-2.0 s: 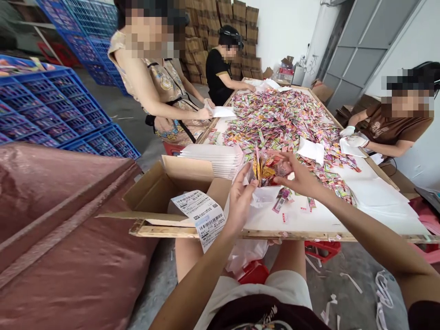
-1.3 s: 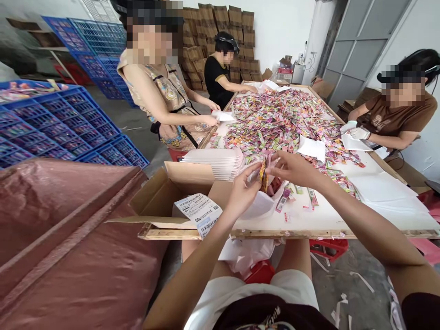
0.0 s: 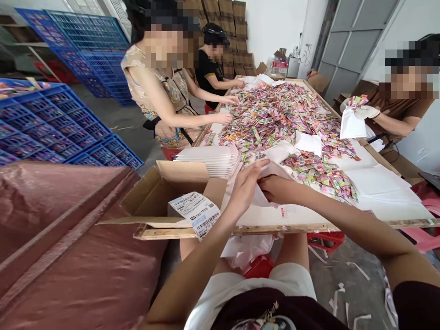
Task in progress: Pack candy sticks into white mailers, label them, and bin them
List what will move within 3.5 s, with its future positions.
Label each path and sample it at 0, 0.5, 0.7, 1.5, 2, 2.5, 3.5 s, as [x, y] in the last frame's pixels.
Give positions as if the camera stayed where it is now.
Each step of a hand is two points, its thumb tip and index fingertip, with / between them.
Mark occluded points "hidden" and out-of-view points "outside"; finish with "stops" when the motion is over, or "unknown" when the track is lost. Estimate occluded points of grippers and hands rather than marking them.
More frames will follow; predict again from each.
white padded mailer: [261, 191] [279, 199] [280, 207] [273, 217] [273, 222] [274, 226] [274, 221]
right hand: [260, 193]/[256, 195] [281, 223]/[278, 224] [286, 229]/[281, 231] [274, 256]/[269, 254] [303, 274]/[304, 283] [328, 247]/[321, 232] [292, 237]/[291, 248]

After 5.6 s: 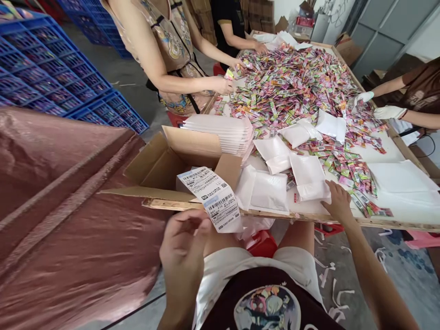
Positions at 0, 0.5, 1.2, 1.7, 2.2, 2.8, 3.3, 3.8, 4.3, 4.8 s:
white padded mailer: [309, 177] [311, 196] stops
strip of shipping labels: [214, 197] [213, 200] [212, 213] [210, 215] [170, 220] [217, 217] [221, 220] [218, 212] [215, 212] [212, 210]
printed shipping label: hidden hidden hidden hidden [266, 177] [252, 186] [254, 188] stops
left hand: [203, 225]/[197, 220] [222, 213]/[220, 204] [211, 213]/[225, 206] [213, 212]/[226, 204] [176, 219]/[185, 211] [223, 225]/[230, 213] [235, 233]/[236, 222] [222, 215]/[228, 208] [218, 211]/[226, 198] [212, 210]/[219, 197]
right hand: [327, 199]/[326, 184] [302, 197]/[304, 196] [242, 233]/[236, 241] [237, 232]/[231, 238] [270, 166]/[272, 166] [244, 202]/[248, 174] [248, 200]/[247, 179] [266, 234]/[259, 242] [263, 230]/[260, 238] [255, 237]/[253, 231]

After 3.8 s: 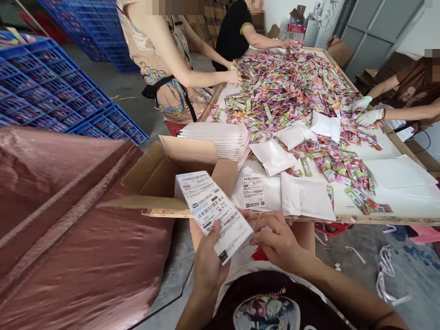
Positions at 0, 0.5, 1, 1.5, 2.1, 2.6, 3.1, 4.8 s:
white padded mailer: [273, 156] [273, 156] [273, 156] [273, 156] [273, 156] [277, 141] [274, 194] [268, 185]
strip of shipping labels: [214, 216] [211, 216] [209, 213] [196, 221] [205, 224] [203, 229] [208, 224] [172, 219]
left hand: [218, 219]/[224, 212] [214, 215]/[222, 202] [207, 215]/[215, 201] [190, 220]/[196, 205] [201, 222]/[204, 213] [205, 230]/[206, 227] [213, 232]/[211, 217] [187, 221]/[178, 212]
right hand: [260, 235]/[254, 244] [257, 231]/[255, 239] [250, 238]/[247, 233] [304, 180]/[306, 175] [289, 186]/[291, 170] [289, 142]/[290, 141] [234, 209]/[234, 203] [253, 204]/[257, 178]

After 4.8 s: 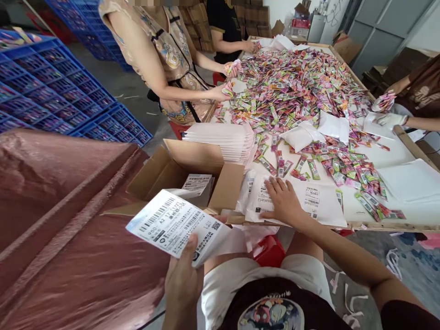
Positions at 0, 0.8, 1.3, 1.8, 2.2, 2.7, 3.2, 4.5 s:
white padded mailer: [302, 136] [304, 136] [324, 187] [326, 197] stops
strip of shipping labels: [180, 227] [235, 211] [242, 201] [234, 224] [236, 228] [236, 223] [228, 219] [254, 203]
printed shipping label: hidden hidden hidden hidden [270, 259] [278, 255] [368, 188] [324, 193]
left hand: [196, 231]/[186, 219] [253, 226]/[259, 219] [278, 218]/[280, 209] [273, 243]/[268, 230] [228, 220]/[240, 210] [231, 220]/[234, 204] [212, 215]/[226, 204] [290, 214]/[288, 208]
right hand: [261, 209]/[264, 182] [303, 136]/[304, 143] [329, 168]/[327, 172] [288, 223]/[279, 217] [279, 256]/[275, 262] [269, 246]/[258, 244] [371, 181]/[368, 185] [337, 137]/[343, 140]

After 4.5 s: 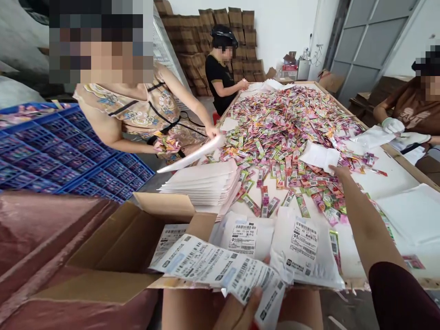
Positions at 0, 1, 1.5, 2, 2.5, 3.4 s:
white padded mailer: [320, 157] [253, 257] [201, 326] stops
strip of shipping labels: [220, 270] [151, 328] outside outside [157, 327] outside
printed shipping label: hidden hidden hidden hidden [258, 252] [196, 289]
left hand: [263, 286]/[266, 272] outside/[169, 310] outside/[177, 299] [139, 328]/[154, 291] outside/[164, 297] [145, 301]/[166, 280]
right hand: [329, 166]/[336, 168] [234, 227]/[222, 225] outside outside [251, 259]/[248, 230] [205, 295]/[206, 303]

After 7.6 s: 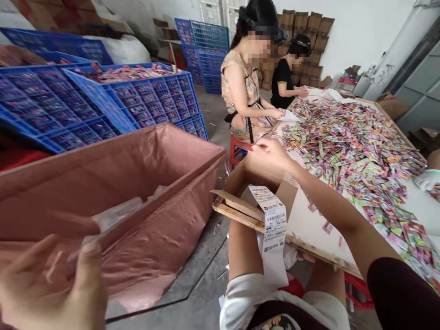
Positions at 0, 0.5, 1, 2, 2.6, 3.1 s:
white padded mailer: hidden [273, 154] [344, 160] [321, 260] [316, 256] [313, 253]
handful of candy sticks: hidden hidden hidden [333, 208] [322, 201] [344, 187]
right hand: [254, 148]/[255, 153] [287, 159]/[292, 160] [370, 166]/[365, 164] [336, 220]/[329, 219] [323, 206]/[318, 201] [334, 186]/[338, 189]

